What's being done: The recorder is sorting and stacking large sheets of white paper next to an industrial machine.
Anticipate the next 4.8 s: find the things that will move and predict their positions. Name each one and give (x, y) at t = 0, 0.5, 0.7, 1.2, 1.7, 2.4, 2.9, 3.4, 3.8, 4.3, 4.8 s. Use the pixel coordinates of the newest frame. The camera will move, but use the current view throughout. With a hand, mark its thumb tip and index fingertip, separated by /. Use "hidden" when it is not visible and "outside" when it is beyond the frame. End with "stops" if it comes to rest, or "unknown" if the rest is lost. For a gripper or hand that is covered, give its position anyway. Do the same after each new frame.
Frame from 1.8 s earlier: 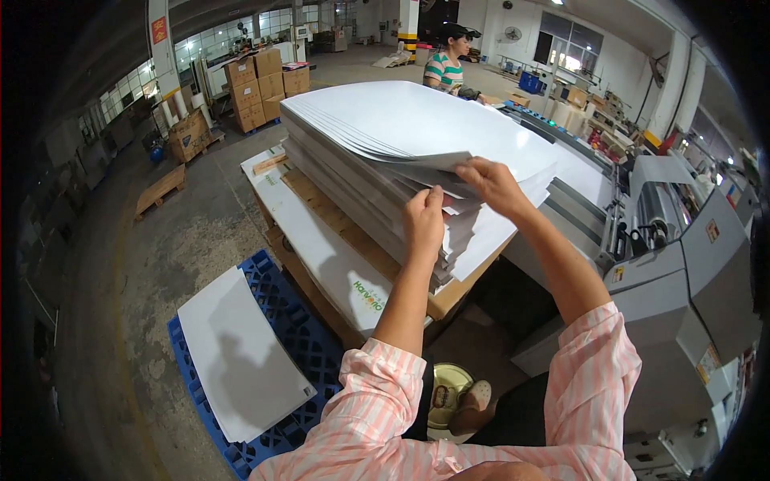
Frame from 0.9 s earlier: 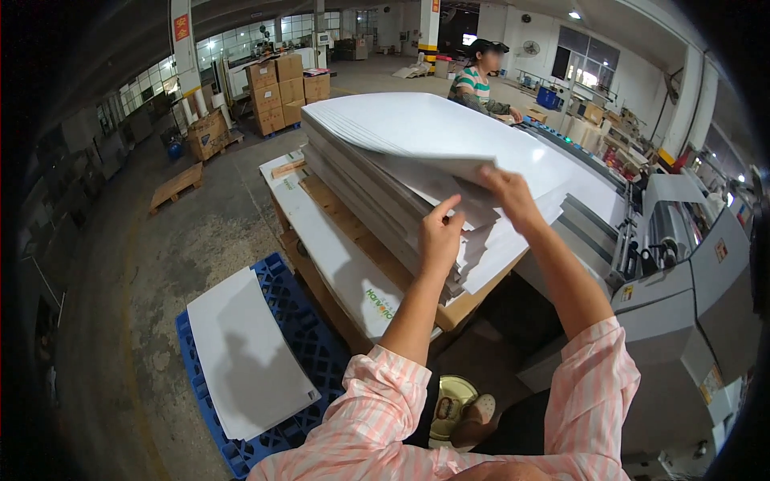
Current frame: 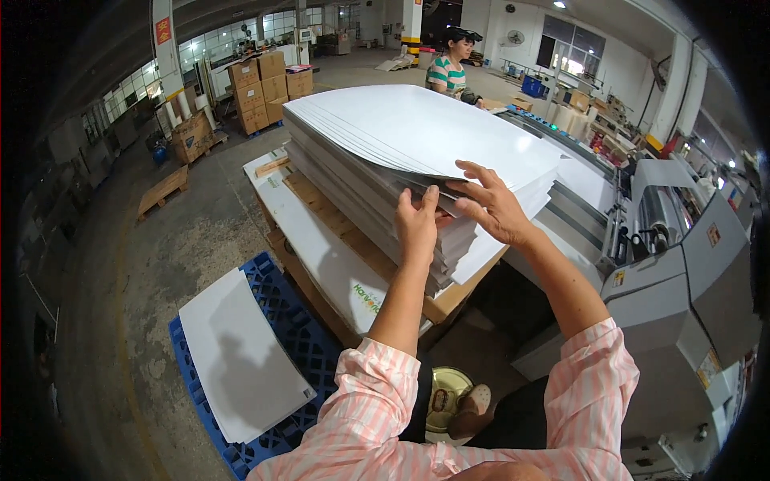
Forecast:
bunch of large white paper sheets: (405, 130) (403, 129) (402, 129) (401, 126) (389, 127) (400, 129) (402, 128) (402, 131) (403, 130) (414, 112) (407, 132)
left hand: (433, 188)/(412, 188) (431, 187)/(432, 189) (434, 187)/(444, 198) (441, 192)/(449, 205) (445, 193)/(454, 204) (446, 208)/(450, 208) (442, 191)/(450, 191) (447, 208)/(428, 184) (444, 206)/(426, 189) (443, 234)/(440, 215) (441, 236)/(435, 214)
right hand: (462, 200)/(454, 189) (459, 188)/(460, 189) (452, 199)/(457, 196) (459, 174)/(469, 171) (465, 180)/(466, 173) (460, 189)/(459, 188) (459, 200)/(457, 184) (465, 196)/(464, 192) (468, 203)/(450, 185) (480, 135)/(476, 146) (463, 196)/(459, 191)

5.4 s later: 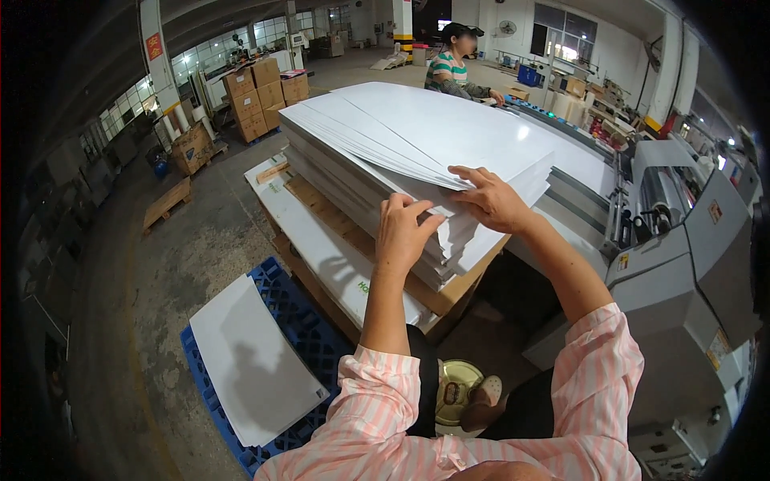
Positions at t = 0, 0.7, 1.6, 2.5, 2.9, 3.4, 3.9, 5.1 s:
bunch of large white paper sheets: (399, 132) (400, 129) (384, 133) (387, 136) (390, 135) (379, 134) (371, 136) (529, 179)
left hand: (440, 220)/(430, 204) (425, 198)/(401, 183) (432, 200)/(434, 211) (427, 201)/(429, 208) (431, 204)/(427, 212) (436, 200)/(433, 208) (435, 201)/(433, 209) (416, 190)/(419, 193)
right hand: (468, 206)/(454, 200) (461, 191)/(459, 187) (452, 188)/(458, 191) (467, 195)/(463, 191) (453, 191)/(448, 189) (436, 173)/(438, 186) (447, 185)/(438, 183) (546, 348)/(551, 345)

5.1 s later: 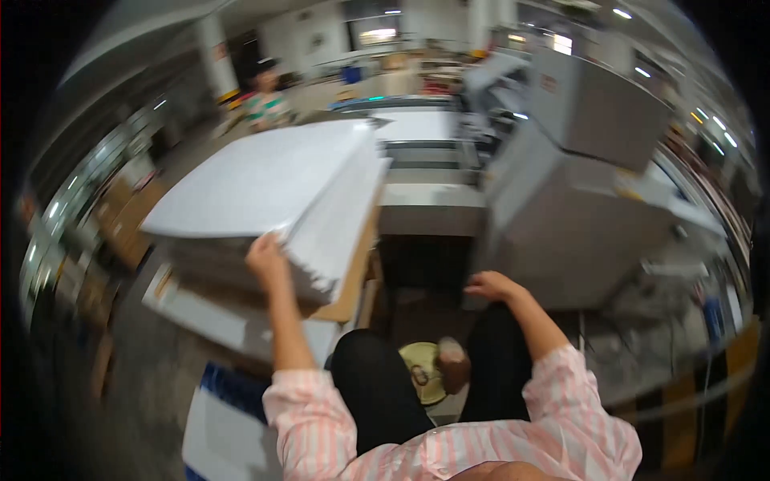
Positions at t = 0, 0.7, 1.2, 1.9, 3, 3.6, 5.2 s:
bunch of large white paper sheets: (265, 180) (325, 175) stops
left hand: (263, 234)/(268, 234) (260, 234)/(262, 234) (282, 210)/(287, 212) (326, 188)/(329, 191) (255, 220)/(259, 221) (244, 210)/(246, 214) (263, 234)/(268, 234)
right hand: (463, 293)/(467, 287) (493, 306)/(499, 304) (513, 313)/(516, 311) (514, 308)/(515, 305) (518, 309)/(518, 308) (485, 309)/(488, 310) (424, 320)/(418, 316)

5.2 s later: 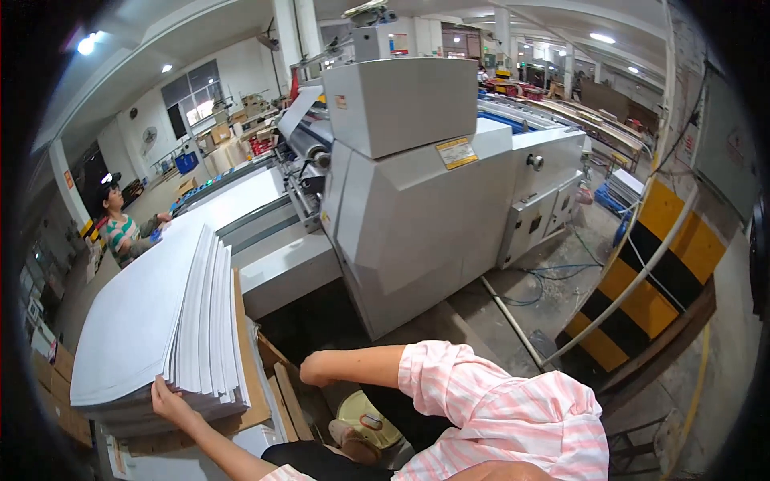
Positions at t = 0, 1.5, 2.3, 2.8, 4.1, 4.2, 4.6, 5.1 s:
bunch of large white paper sheets: (138, 315) (96, 373) (92, 384) (79, 373) (95, 380) (94, 382) (94, 382) (90, 389)
right hand: (328, 379)/(322, 378) (161, 351)/(161, 344) (160, 359)/(157, 357) (126, 324)/(129, 321) (153, 360)/(161, 356) (153, 360)/(159, 354) (154, 365)/(160, 357) (153, 358)/(148, 349)

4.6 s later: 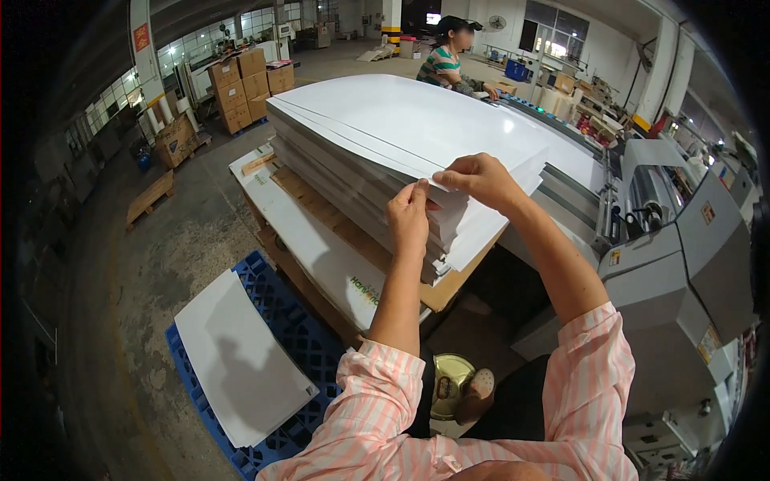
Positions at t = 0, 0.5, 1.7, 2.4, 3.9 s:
bunch of large white paper sheets: (391, 124) (381, 121) (386, 97) (395, 118) (388, 122)
left hand: (423, 178)/(435, 191) (430, 186)/(431, 203) (436, 200)/(431, 185) (437, 208)/(433, 194) (416, 184)/(407, 177)
right hand: (440, 181)/(447, 183) (449, 178)/(453, 168) (467, 126)/(455, 128) (450, 174)/(443, 167) (436, 186)/(441, 184)

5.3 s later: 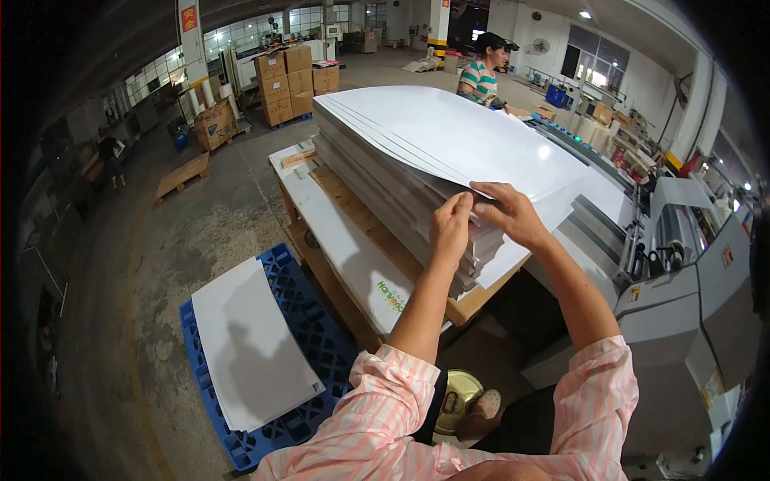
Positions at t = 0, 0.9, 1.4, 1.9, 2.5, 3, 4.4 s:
bunch of large white paper sheets: (431, 135) (434, 135) (432, 132) (463, 129) (499, 150) (500, 150) (513, 158)
left hand: (472, 202)/(477, 199) (453, 200)/(447, 192) (455, 198)/(441, 192) (458, 201)/(460, 205) (438, 190)/(440, 186) (438, 194)/(421, 183) (433, 194)/(426, 187)
right hand: (485, 195)/(480, 186) (494, 207)/(482, 199) (481, 190)/(492, 195) (489, 159)/(484, 164) (457, 198)/(464, 186) (464, 188)/(462, 190) (470, 195)/(478, 188)

